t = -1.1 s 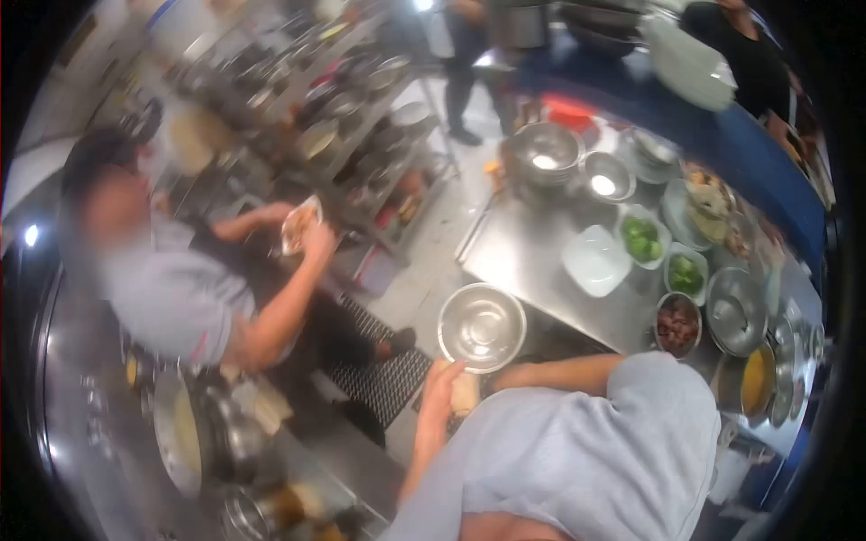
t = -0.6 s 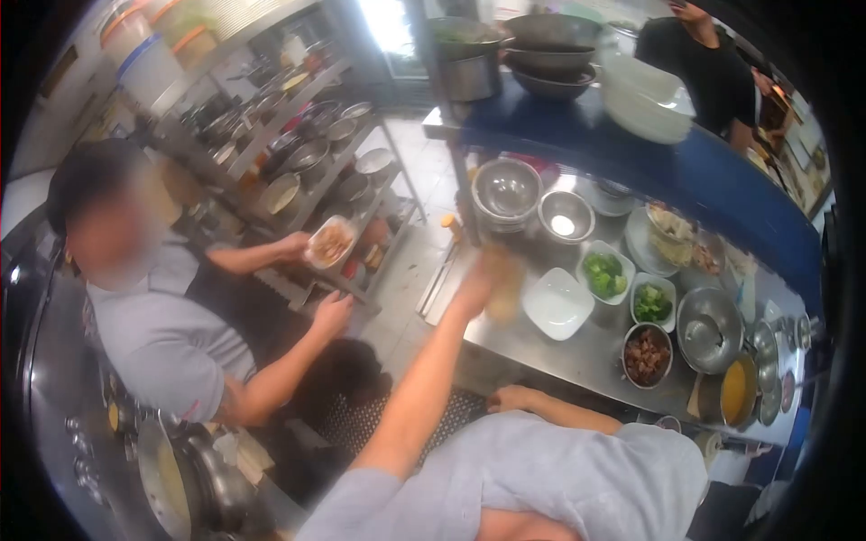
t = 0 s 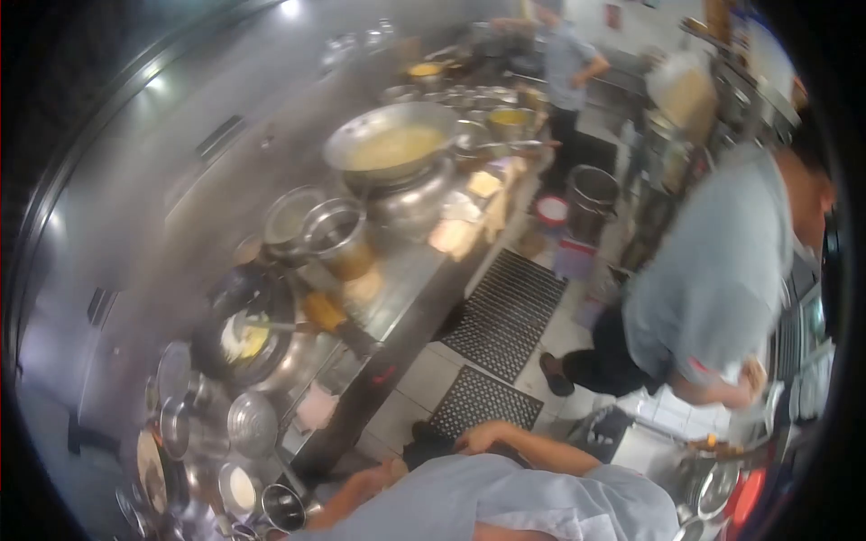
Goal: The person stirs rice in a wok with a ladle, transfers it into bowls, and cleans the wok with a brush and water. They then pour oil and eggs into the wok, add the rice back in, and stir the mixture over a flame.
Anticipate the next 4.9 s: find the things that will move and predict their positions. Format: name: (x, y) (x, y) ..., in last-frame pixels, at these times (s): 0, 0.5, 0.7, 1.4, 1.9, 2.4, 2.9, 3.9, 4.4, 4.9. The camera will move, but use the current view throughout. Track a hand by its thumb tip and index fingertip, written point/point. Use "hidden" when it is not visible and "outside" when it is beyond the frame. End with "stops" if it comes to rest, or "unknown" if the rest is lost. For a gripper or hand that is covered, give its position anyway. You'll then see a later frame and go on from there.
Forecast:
beige folded cloth: (418, 480) (267, 400) (254, 368) (258, 374) (255, 364) (279, 398) (268, 394) (251, 373) stops
long metal ladle with wooden grip: (281, 326) (281, 326) (281, 326) (279, 315) (225, 305) (204, 302) (213, 287) (206, 292) (219, 300) (228, 314)
black wok: (248, 326) (248, 326) (248, 326) (248, 326) (235, 335) (246, 344) (243, 341) (238, 345) (234, 338) (234, 333)
rice and egg mixture: (244, 337) (244, 337) (244, 337) (244, 337) (243, 344) (226, 333) stops
left hand: (409, 468)/(406, 458) (245, 405)/(260, 392) (233, 373)/(248, 367) (248, 368)/(252, 366) (255, 369)/(258, 367) (271, 387)/(271, 386) (256, 386)/(258, 391) (247, 373)/(250, 380) (250, 375)/(254, 386) (248, 366)/(248, 373)
right hand: (458, 458)/(458, 452) (333, 397)/(334, 386) (292, 355)/(302, 345) (305, 289)/(305, 286) (177, 280)/(172, 276) (153, 279)/(155, 279) (165, 242)/(165, 238) (155, 267)/(155, 265) (174, 274)/(175, 274) (188, 288)/(187, 288)

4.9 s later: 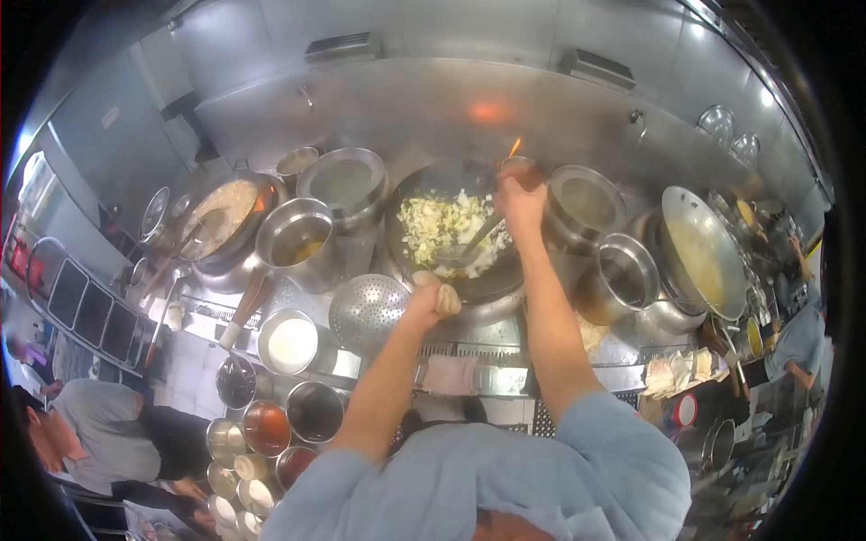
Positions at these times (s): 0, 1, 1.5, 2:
beige folded cloth: (440, 293) (450, 312) (445, 291) (446, 316)
long metal ladle with wooden grip: (487, 226) (504, 199) (497, 211) (489, 196)
black wok: (456, 230) (455, 255) (456, 233) (456, 248)
rice and egg mixture: (452, 231) (455, 236) (461, 232) (465, 258)
left hand: (445, 285)/(440, 292) (450, 299)/(444, 316) (449, 286)/(446, 286) (446, 307)/(446, 319)
right hand: (509, 177)/(508, 177) (525, 122)/(526, 122) (538, 160)/(539, 159) (505, 127)/(504, 128)

